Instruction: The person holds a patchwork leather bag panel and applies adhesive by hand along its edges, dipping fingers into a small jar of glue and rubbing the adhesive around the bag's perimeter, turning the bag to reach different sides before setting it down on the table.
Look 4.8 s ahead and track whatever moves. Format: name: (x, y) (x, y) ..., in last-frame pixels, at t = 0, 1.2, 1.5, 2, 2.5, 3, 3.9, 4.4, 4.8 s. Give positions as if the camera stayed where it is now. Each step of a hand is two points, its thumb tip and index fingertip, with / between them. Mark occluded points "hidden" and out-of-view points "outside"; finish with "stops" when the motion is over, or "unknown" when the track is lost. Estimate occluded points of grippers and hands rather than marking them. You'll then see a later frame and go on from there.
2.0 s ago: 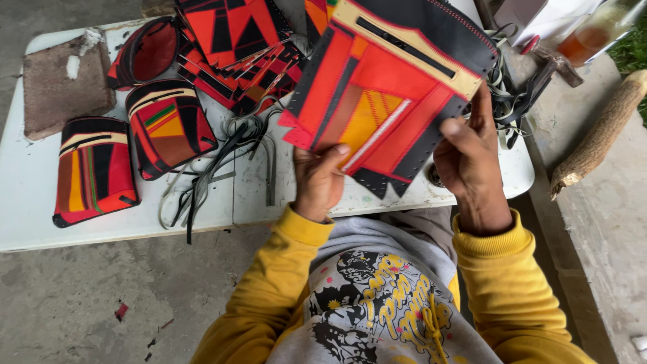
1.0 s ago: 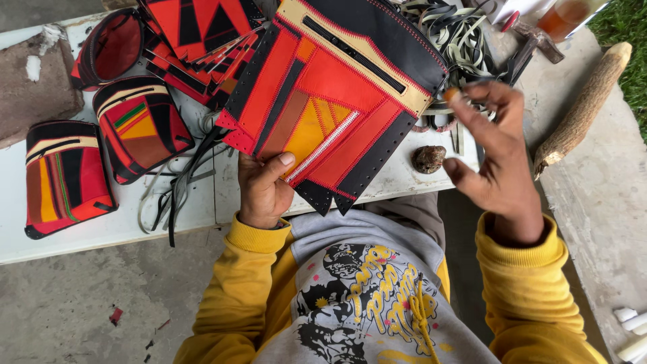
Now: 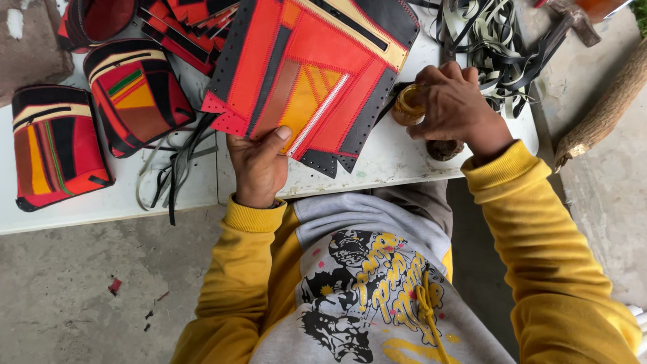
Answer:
patchwork leather bag panel: (311, 71) (329, 81) (326, 77) (314, 68) (332, 47) (325, 47) (302, 58) (310, 60) (316, 61)
left hand: (288, 131)/(264, 96) (300, 135)/(280, 100) (300, 129)/(276, 93) (297, 120)/(267, 87) (303, 118)/(276, 79) (309, 111)/(277, 74) (301, 111)/(273, 83) (310, 110)/(273, 76) (314, 116)/(284, 87)
right hand: (415, 137)/(416, 105) (437, 151)/(421, 103) (426, 158)/(399, 120) (410, 160)/(386, 149) (421, 119)/(415, 101) (419, 135)/(398, 86) (436, 111)/(412, 111) (410, 193)/(399, 139) (395, 192)/(384, 133)

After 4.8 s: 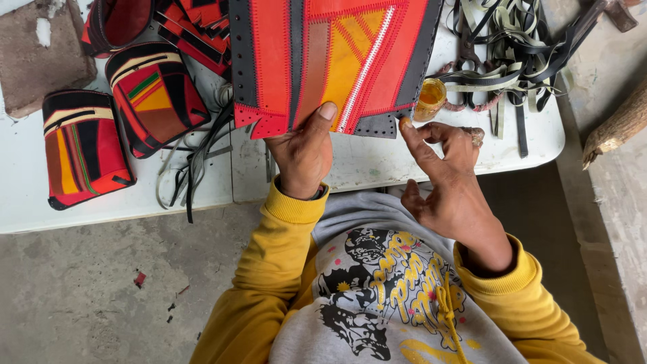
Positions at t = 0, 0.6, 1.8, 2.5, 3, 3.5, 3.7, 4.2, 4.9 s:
patchwork leather bag panel: (332, 53) (329, 54) (319, 55) (317, 53) (313, 48) (325, 57) (323, 56) (324, 60) (397, 72)
left hand: (330, 110)/(299, 81) (327, 110)/(294, 81) (321, 104)/(287, 80) (319, 107)/(286, 81) (314, 106)/(282, 78) (324, 104)/(298, 80) (324, 106)/(297, 81) (325, 105)/(301, 83) (278, 135)/(307, 82)
right hand: (413, 187)/(402, 126) (417, 173)/(397, 125) (417, 148)/(386, 109) (411, 172)/(388, 139) (438, 118)/(438, 101) (411, 174)/(398, 123) (416, 172)/(399, 130) (415, 171)/(398, 121) (449, 108)/(437, 65)

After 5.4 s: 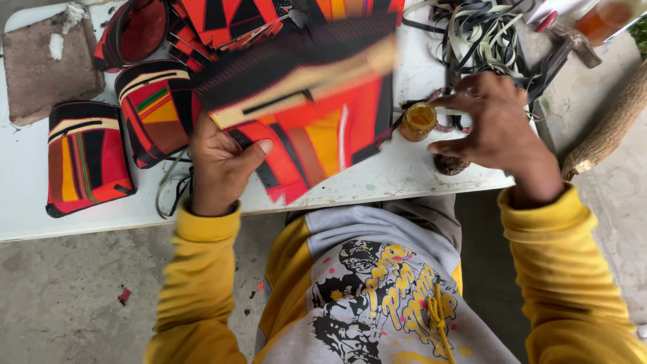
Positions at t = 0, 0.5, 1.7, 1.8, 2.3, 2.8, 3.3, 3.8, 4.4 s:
patchwork leather bag panel: (303, 109) (313, 84) (326, 85) (326, 86) (329, 80) (310, 83) (337, 77) (378, 119) (304, 81)
left hand: (268, 143)/(242, 95) (294, 135)/(265, 100) (316, 128)/(283, 99) (316, 128)/(281, 98) (316, 122)/(277, 92) (310, 117)/(278, 94) (327, 122)/(296, 93) (311, 145)/(333, 120) (293, 144)/(287, 126)
right hand: (438, 154)/(439, 105) (440, 154)/(436, 122) (427, 175)/(411, 133) (423, 177)/(403, 139) (401, 190)/(372, 159) (440, 154)/(425, 127) (436, 127)/(452, 68) (419, 146)/(416, 108) (420, 152)/(422, 121)

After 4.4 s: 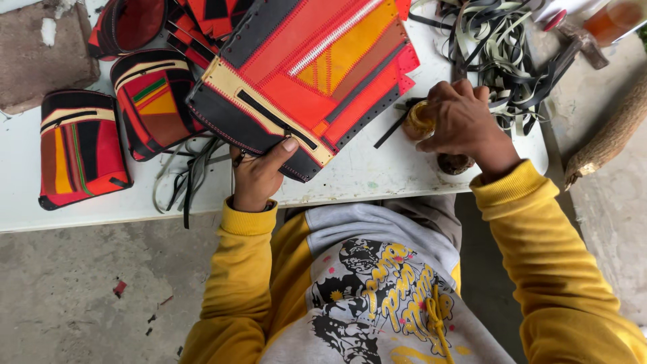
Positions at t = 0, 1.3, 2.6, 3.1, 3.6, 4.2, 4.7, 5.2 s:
patchwork leather bag panel: (305, 76) (326, 95) (318, 85) (318, 81) (327, 83) (315, 76) (310, 71) (338, 77)
left hand: (293, 141)/(287, 122) (303, 158)/(292, 126) (294, 149)/(284, 119) (295, 151)/(281, 118) (306, 148)/(295, 116) (306, 144)/(297, 124) (295, 136)/(280, 105) (318, 132)/(306, 102)
right hand: (421, 151)/(424, 119) (445, 167)/(456, 100) (451, 161)/(456, 107) (457, 150)/(467, 99) (433, 150)/(439, 100) (434, 140)/(435, 119) (424, 134)/(425, 117) (422, 150)/(434, 89)

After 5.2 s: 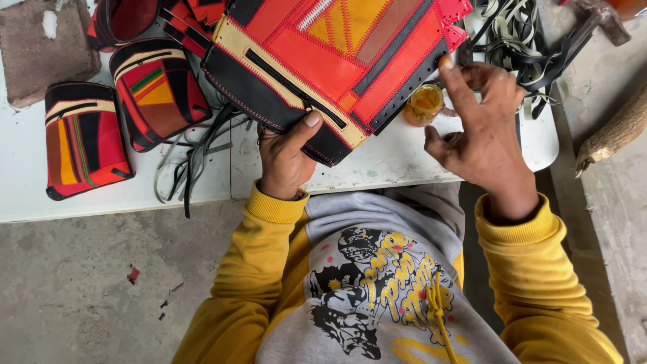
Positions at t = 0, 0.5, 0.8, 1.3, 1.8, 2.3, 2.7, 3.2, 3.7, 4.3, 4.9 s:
patchwork leather bag panel: (336, 59) (333, 58) (320, 62) (309, 56) (358, 60) (359, 63) (359, 65) (344, 61) (361, 21) outside (439, 68)
left hand: (316, 118)/(303, 87) (318, 117)/(303, 87) (311, 121)/(293, 91) (306, 108)/(291, 84) (345, 113)/(337, 90) (349, 109)/(337, 83) (357, 103)/(354, 90) (351, 98)/(348, 83) (344, 99)/(328, 59) (362, 106)/(393, 79) (276, 206)/(311, 145)
right hand: (426, 135)/(438, 69) (425, 142)/(409, 102) (424, 145)/(412, 111) (429, 133)/(431, 104) (414, 194)/(414, 124) (406, 187)/(399, 133) (405, 188)/(401, 139) (407, 185)/(388, 155) (425, 133)/(436, 124) outside (492, 45)/outside

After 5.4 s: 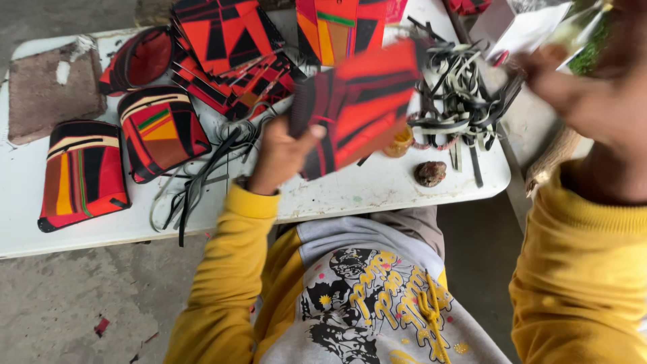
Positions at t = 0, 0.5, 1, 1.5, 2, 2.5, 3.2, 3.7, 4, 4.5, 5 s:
patchwork leather bag panel: (354, 106) (301, 108) (309, 110) (330, 128) (365, 162) (372, 181) (337, 160) (322, 141) (327, 145) (356, 155) (339, 147)
left hand: (322, 126)/(323, 110) (265, 131)/(255, 107) (277, 137)/(268, 113) (294, 136)/(297, 112) (344, 152)/(365, 121) (348, 162)/(374, 126) (308, 146)/(326, 100) (292, 125)/(307, 83) (304, 129)/(324, 94) (329, 133)/(352, 96) (303, 127)/(319, 84)
right hand: (472, 106)/(493, 14) (403, 171)/(403, 143) (411, 162)/(406, 139) (463, 133)/(480, 87) (462, 148)/(445, 102) (435, 130)/(408, 95) (443, 154)/(430, 129) (408, 176)/(406, 151) (443, 162)/(425, 139) (431, 145)/(403, 109) (437, 167)/(419, 129)

